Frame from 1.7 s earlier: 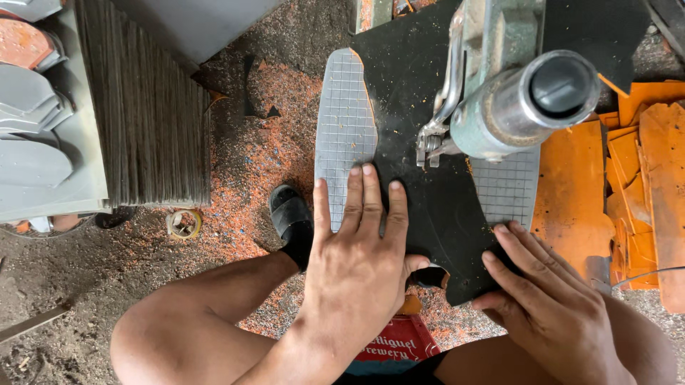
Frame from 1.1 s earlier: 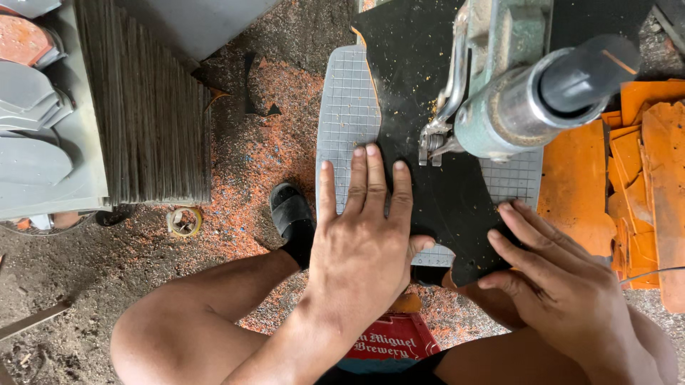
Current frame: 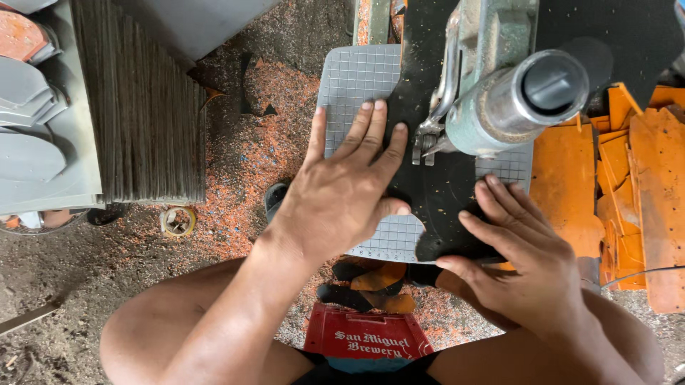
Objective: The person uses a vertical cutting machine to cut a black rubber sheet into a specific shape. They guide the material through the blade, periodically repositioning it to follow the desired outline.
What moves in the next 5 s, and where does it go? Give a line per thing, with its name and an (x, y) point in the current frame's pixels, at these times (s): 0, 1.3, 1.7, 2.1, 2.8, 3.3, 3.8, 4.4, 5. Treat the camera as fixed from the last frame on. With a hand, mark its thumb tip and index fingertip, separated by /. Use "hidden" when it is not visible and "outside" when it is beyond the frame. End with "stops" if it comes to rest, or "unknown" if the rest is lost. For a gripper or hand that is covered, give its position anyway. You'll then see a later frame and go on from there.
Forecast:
black rubber sheet: (455, 118) (547, 94) (565, 85) (593, 76) (608, 80) (629, 78) (595, 56) (630, 113) (629, 141)
left hand: (407, 210)/(398, 126) (395, 170)/(416, 82) (394, 158)/(419, 70) (396, 141)/(435, 59) (404, 119)/(449, 53) (396, 149)/(399, 107) (406, 178)/(372, 160) (402, 160)/(371, 135) (405, 145)/(379, 116)
right hand: (442, 259)/(466, 215) (420, 232)/(452, 191) (419, 220)/(454, 178) (412, 203)/(454, 167) (404, 185)/(444, 159) (469, 186)/(477, 133) (478, 194)/(428, 96) (473, 199)/(469, 88) (461, 205)/(470, 125)

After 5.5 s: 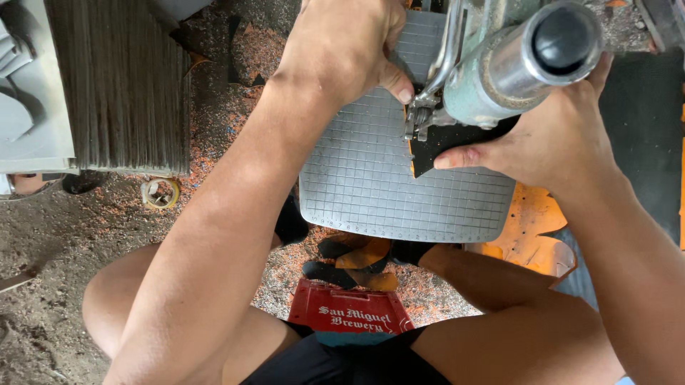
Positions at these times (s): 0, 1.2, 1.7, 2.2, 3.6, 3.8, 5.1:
black rubber sheet: (632, 150) (470, 303) (434, 315) (423, 311) (496, 220) (490, 198) (561, 62)
curved orange rubber cutout: hidden hidden hidden hidden (604, 12) outside (267, 268)
left hand: (402, 95)/(381, 54) (392, 153)/(388, 139) (389, 140)/(373, 119) (391, 125)/(379, 98) (372, 94)/(353, 70) (340, 109)/(307, 83) (362, 34)/outside
right hand: (443, 174)/(479, 77) (458, 200)/(496, 139) (440, 194)/(482, 145) (438, 188)/(477, 142) (638, 61)/(633, 47) outside (594, 155)/(582, 156)

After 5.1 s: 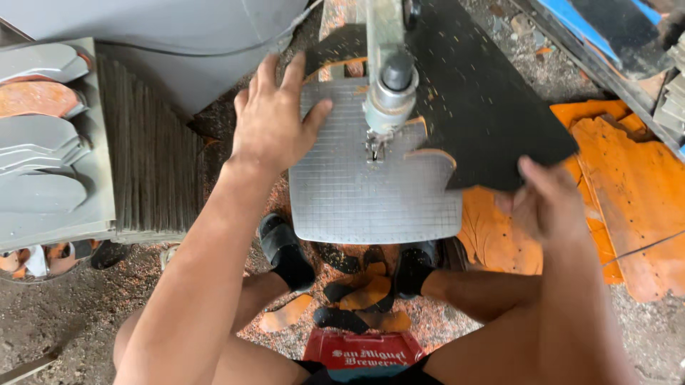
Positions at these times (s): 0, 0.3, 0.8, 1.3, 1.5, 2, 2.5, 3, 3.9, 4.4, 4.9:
black rubber sheet: (471, 96) (418, 57) (241, 100) (270, 233) (305, 250) (315, 254) (360, 264) (381, 256) (378, 239) (364, 226) (338, 212)
left hand: (328, 100)/(292, 46) (308, 46)/(272, 29) (214, 193)/(234, 203) (311, 351)/(316, 339) (343, 377)/(340, 355) (252, 309)/(256, 275) (341, 315)/(310, 285) (369, 316)/(353, 295) (366, 294)/(353, 279) (338, 270)/(334, 262) (296, 232)/(262, 224)
right hand: (524, 159)/(518, 162) (496, 68)/(483, 73) (466, 109)/(468, 90) (328, 283)/(326, 228) (342, 281)/(336, 240) (369, 270)/(358, 243) (412, 262)/(398, 238) (446, 241)/(428, 225) (444, 221)/(436, 197) (430, 215)/(425, 188) (397, 230)/(401, 203)

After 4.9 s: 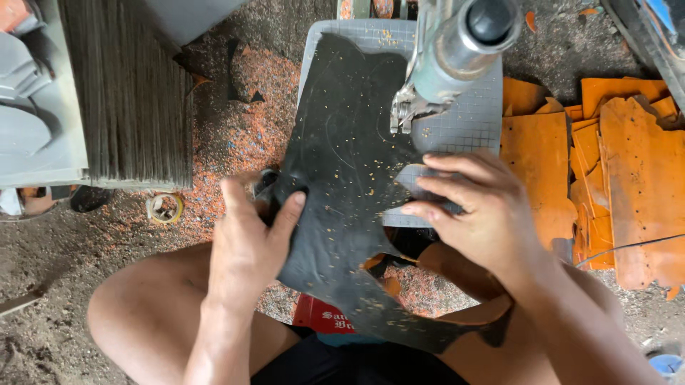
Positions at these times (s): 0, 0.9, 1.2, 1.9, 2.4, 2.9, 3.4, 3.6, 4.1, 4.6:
black rubber sheet: (348, 182) (338, 155) (345, 156) (349, 161) (345, 150) (343, 139) (344, 132) (343, 126) (343, 120) (347, 113)
left hand: (298, 199)/(261, 186) (324, 247)/(339, 220) (344, 252)/(358, 223) (375, 259)/(381, 219) (367, 249)/(378, 210) (355, 236)/(371, 202) (354, 227)/(371, 192) (351, 221)/(368, 189) (354, 212)/(370, 180) (361, 211)/(373, 177)
right hand: (412, 209)/(422, 180) (404, 197)/(413, 182) (416, 190)/(421, 177) (429, 179)/(434, 163) (426, 171)/(432, 155) (424, 164)/(430, 151) (420, 157)/(434, 144) (417, 154)/(435, 141) (419, 148)/(436, 139) (425, 138)/(434, 131)

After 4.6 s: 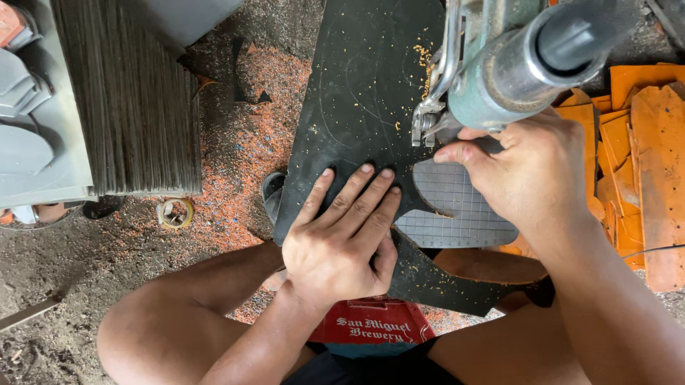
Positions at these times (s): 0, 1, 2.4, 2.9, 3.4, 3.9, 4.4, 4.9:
black rubber sheet: (364, 123) (365, 152) (380, 153) (381, 146) (397, 158) (401, 177) (404, 191) (417, 189)
left hand: (380, 229)/(393, 192) (482, 255)/(468, 222) (486, 235)/(477, 236) (487, 229)/(475, 231) (323, 42)/outside (310, 143)/(260, 105) (399, 250)/(314, 188) (444, 260)/(376, 192)
right hand: (449, 148)/(460, 140) (509, 192)/(518, 203) (544, 139)/(561, 159) (544, 130)/(558, 147) (530, 128)/(538, 141) (498, 148)/(520, 136) (460, 146)/(479, 114) (465, 127)/(481, 101)

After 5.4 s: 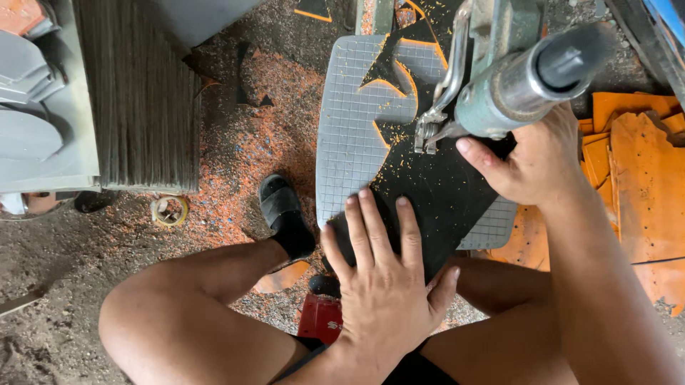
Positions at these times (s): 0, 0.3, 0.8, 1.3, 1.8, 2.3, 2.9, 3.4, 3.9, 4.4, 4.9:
black rubber sheet: (428, 192) (429, 191) (431, 184) (428, 182) (433, 174) (433, 174) (429, 171) (426, 165) (423, 150) (426, 137) (426, 134)
left hand: (451, 266)/(396, 199) (456, 266)/(405, 191) (446, 260)/(423, 224) (445, 251)/(425, 239) (444, 238)/(428, 214) (360, 252)/(358, 203) (363, 248)/(361, 200) (369, 237)/(365, 192) (398, 237)/(380, 193) (415, 231)/(390, 189) (415, 221)/(390, 177)
right hand: (463, 144)/(479, 114) (456, 127)/(469, 100) (469, 120)/(472, 90) (473, 107)/(481, 81) (487, 92)/(500, 71) (390, 272)/(447, 215) (379, 261)/(431, 223) (387, 252)/(437, 219) (422, 250)/(465, 207) (435, 239)/(476, 187) (432, 229)/(475, 177)

